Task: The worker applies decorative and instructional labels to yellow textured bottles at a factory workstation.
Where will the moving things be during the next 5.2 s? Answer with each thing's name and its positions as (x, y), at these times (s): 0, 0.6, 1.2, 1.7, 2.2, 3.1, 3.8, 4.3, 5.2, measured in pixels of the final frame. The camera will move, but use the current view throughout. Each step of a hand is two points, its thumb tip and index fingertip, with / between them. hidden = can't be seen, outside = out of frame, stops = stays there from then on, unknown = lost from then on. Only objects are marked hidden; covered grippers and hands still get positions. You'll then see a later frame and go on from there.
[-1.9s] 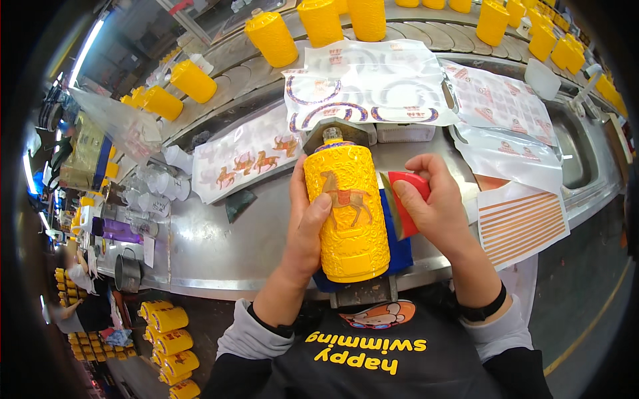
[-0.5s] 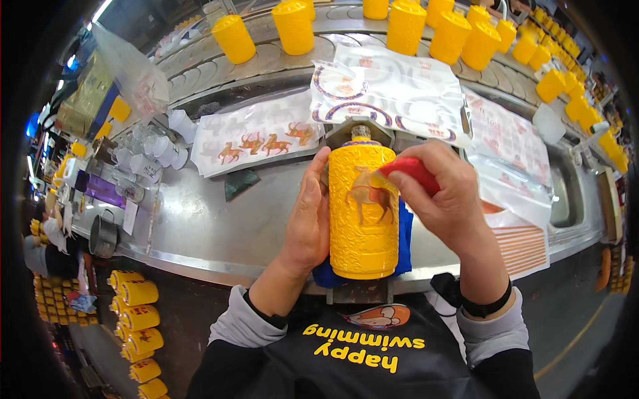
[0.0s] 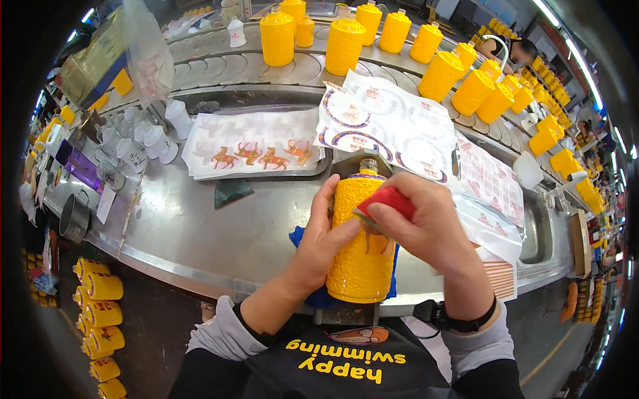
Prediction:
red squeegee: (384, 206) (395, 230) (450, 245) hidden hidden hidden hidden hidden hidden
left hand: (354, 219)/(343, 181) (364, 259)/(355, 196) (356, 302)/(335, 231) (357, 308)/(343, 244) (357, 305)/(348, 245) (356, 296)/(345, 241) (359, 307)/(345, 245) (354, 299)/(344, 242) (359, 300)/(345, 239)
right hand: (377, 209)/(387, 203) (391, 215)/(398, 211) (445, 250)/(445, 230) (448, 115)/(431, 109) (440, 138)/(429, 135) (445, 173)/(426, 165) (452, 164)/(440, 157) (451, 151)/(463, 150) (462, 145)/(464, 148)

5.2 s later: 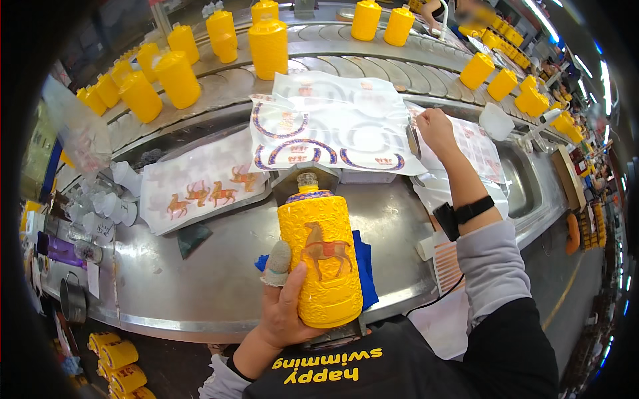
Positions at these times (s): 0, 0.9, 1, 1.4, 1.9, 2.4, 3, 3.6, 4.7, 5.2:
yellow textured bottle with horse decal: (319, 257) (317, 262) (318, 262) (318, 265) (325, 274) (322, 268) (320, 264) (321, 263) stops
small calligraphy decal: hidden hidden hidden hidden hidden (330, 281) (342, 285) (342, 291) (335, 284) (334, 284)
left hand: (341, 316)/(304, 267) (358, 288)/(350, 253) (356, 290)/(352, 260) (346, 289)/(342, 267) (333, 281)/(326, 268) (313, 288)/(315, 282) (330, 287)/(325, 277) (332, 292)/(328, 288) (322, 279)/(293, 255) (323, 281)/(290, 253)
right hand: (416, 119)/(419, 121) (373, 275)/(362, 275) (370, 279)/(359, 278) (363, 276)/(358, 274) (383, 261)/(374, 239) (341, 287)/(343, 275) (356, 287)/(360, 280) (354, 289)/(355, 281) (346, 275)/(355, 264) (342, 275)/(356, 262)

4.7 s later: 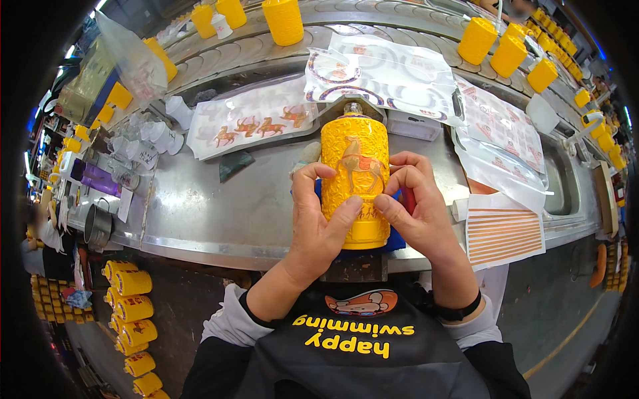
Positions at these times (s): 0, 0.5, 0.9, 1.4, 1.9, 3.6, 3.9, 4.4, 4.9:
small calligraphy decal: (366, 210) (366, 210) (364, 210) (365, 210) (366, 210) (337, 201) stops
left hand: (354, 201)/(331, 175) (355, 203)/(328, 173) (351, 201)/(327, 170) (353, 202)/(326, 169) (348, 199)/(325, 169) (344, 233)/(313, 191) stops
right hand: (379, 202)/(390, 195) (375, 201)/(391, 193) (376, 200)/(389, 192) (384, 195)/(392, 183) (401, 200)/(411, 185) (488, 203)/(489, 196) (508, 212)/(502, 200) (504, 221)/(498, 209) (503, 220)/(497, 209)

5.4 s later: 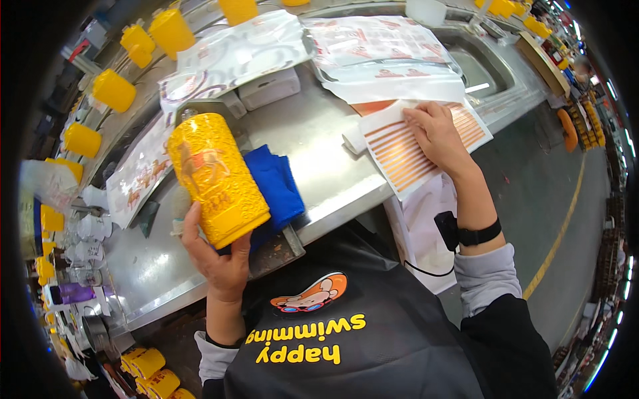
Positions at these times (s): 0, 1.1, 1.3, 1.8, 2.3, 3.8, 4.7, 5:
thin orange decal strip: hidden (359, 139) (346, 143) (320, 151) (317, 153) (297, 157) (304, 155) (303, 156)
left hand: (247, 228)/(193, 207) (267, 211)/(208, 182) (259, 217)/(208, 186) (266, 213)/(210, 184) (264, 209)/(205, 183) (260, 210)/(203, 185) (257, 214)/(196, 193) (259, 214)/(196, 193)
right hand: (416, 125)/(407, 116) (364, 123)/(363, 117) (337, 137)/(337, 133) (330, 146)/(332, 146) (319, 152)/(319, 152) (296, 151)/(294, 150) (303, 156)/(301, 155) (302, 157)/(302, 157)

